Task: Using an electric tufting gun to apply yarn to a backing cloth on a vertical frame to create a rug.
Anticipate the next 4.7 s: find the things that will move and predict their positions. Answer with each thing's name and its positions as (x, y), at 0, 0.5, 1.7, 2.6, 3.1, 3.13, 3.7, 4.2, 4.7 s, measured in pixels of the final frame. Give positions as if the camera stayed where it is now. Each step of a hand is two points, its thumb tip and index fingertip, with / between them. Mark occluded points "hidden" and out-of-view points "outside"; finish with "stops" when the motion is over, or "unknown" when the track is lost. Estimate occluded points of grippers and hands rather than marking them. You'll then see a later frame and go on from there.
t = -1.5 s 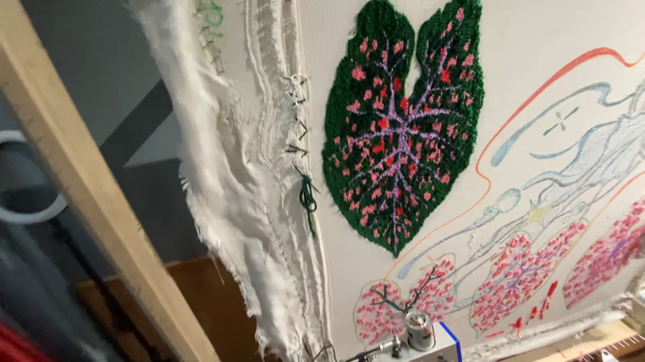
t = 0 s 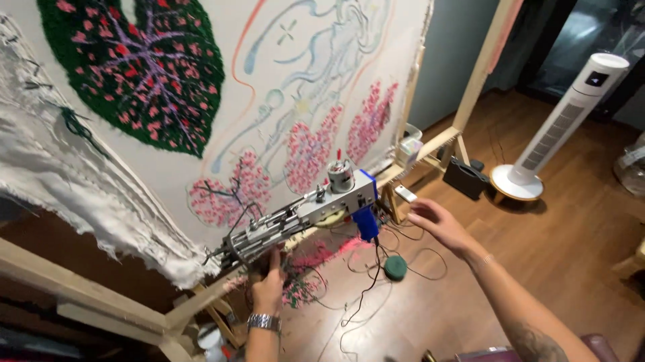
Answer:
silver and blue tufting gun: (317, 208) (391, 194) (432, 223) (482, 233) (475, 223) (476, 224) (479, 227) (464, 213) (450, 199)
maroon leather swivel chair: (504, 356) (504, 356) outside outside outside outside outside hidden hidden
left hand: (276, 250)/(281, 248) (339, 218)/(345, 217) (389, 222)/(391, 224) (442, 228)/(440, 226) (432, 221)/(432, 226) (432, 223)/(432, 227) (431, 230)/(433, 232) (412, 218)/(416, 220) (403, 220)/(400, 214)
right hand: (413, 216)/(411, 202) (419, 217)/(419, 210) outside outside outside outside (534, 282)/(542, 268) (483, 237)/(480, 237) (477, 218)/(466, 224)

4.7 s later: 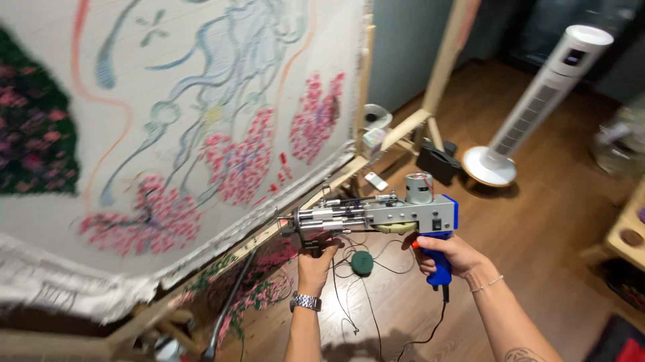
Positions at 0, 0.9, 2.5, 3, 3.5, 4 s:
silver and blue tufting gun: (388, 213) (433, 204) (238, 222) (232, 213) (229, 207) (225, 201)
left hand: (335, 244)/(333, 235) (390, 262)/(384, 254) unknown
right hand: (419, 242)/(408, 247) (477, 215)/(456, 225) (278, 246)/(280, 237) unknown

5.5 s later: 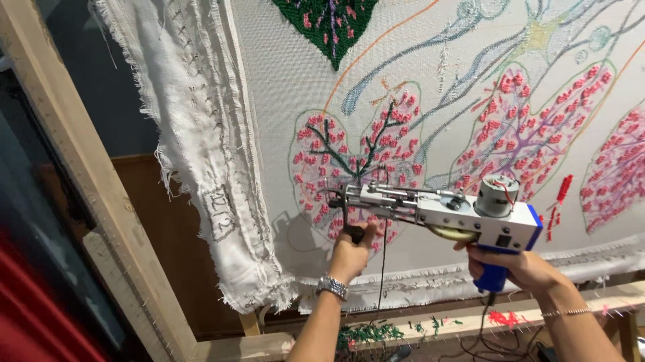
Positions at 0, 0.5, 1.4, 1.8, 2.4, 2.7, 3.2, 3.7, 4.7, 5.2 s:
silver and blue tufting gun: (448, 213) (456, 227) (472, 245) (478, 249) (477, 253) (472, 264) (482, 256) (472, 257) (449, 245) (427, 228)
left hand: (374, 223)/(379, 234) (388, 238)/(388, 250) (405, 255)/(411, 256) (408, 259)/(410, 263) (408, 264)/(411, 268) (409, 262)/(409, 264) (400, 249)/(386, 261) (390, 244)/(381, 257) (373, 237)/(368, 247) (365, 225)/(359, 234)
right hand: (471, 252)/(458, 248) (482, 270)/(469, 263) (499, 296)/(488, 282) (505, 297)/(493, 286) (504, 304)/(495, 294) (492, 320)/(487, 309) (497, 328)/(497, 313) (487, 334)/(480, 308) (460, 318)/(452, 291) (435, 298)/(427, 272)

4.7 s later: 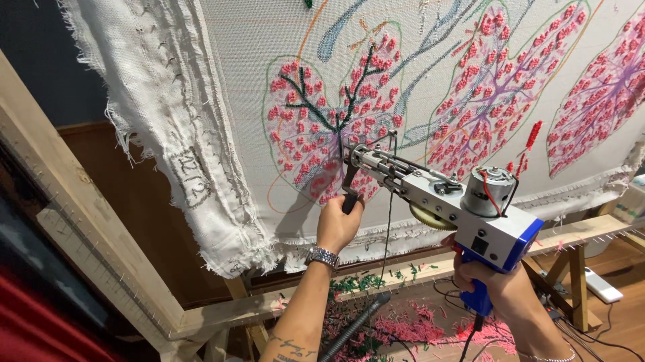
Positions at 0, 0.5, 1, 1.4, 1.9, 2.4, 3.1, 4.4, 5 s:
silver and blue tufting gun: (443, 199) (420, 185) (397, 182) (397, 183) (399, 181) (429, 180) (473, 194) (472, 190) (457, 179)
left hand: (363, 199)/(358, 211) (353, 188)/(347, 198) (340, 176)/(331, 183) (336, 171)/(330, 174) (335, 167)/(330, 171) (357, 177)/(357, 174) (390, 196)/(408, 186) (377, 185)/(374, 188) (390, 196)/(400, 183)
right hand: (459, 270)/(449, 245) (434, 254)/(424, 229) (402, 240)/(395, 228) (399, 238)/(394, 227) (403, 235)/(397, 224) (438, 247)/(433, 223) (495, 267)/(486, 241) (495, 264)/(479, 235) (481, 250)/(465, 223)

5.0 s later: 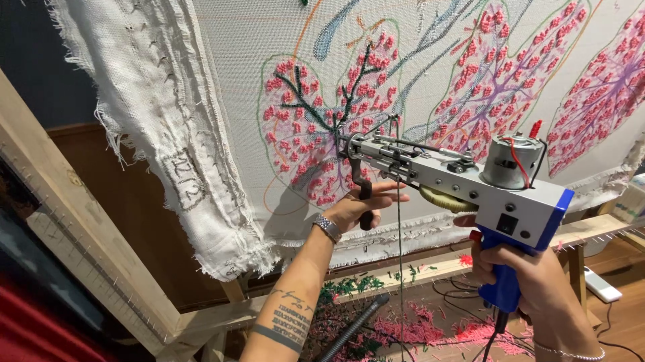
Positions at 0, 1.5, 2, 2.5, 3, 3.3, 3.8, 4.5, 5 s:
silver and blue tufting gun: (459, 183) (434, 174) (420, 176) (417, 175) (427, 179) (422, 175) (445, 182) (517, 214) (512, 226)
left hand: (389, 199)/(399, 187) (387, 181)/(385, 184) (343, 171)/(334, 182) (345, 166)/(334, 179) (356, 160)/(339, 182) (356, 161)/(338, 181) (367, 162)/(359, 175) (385, 161)/(375, 154) (345, 120)/(333, 91)
right hand: (484, 257)/(467, 228) (449, 242)/(438, 212) (415, 242)/(402, 227) (414, 241)/(400, 226) (423, 239)/(408, 222) (417, 238)/(408, 226) (447, 253)/(435, 233) (532, 293)/(509, 266) (531, 301)/(522, 275)

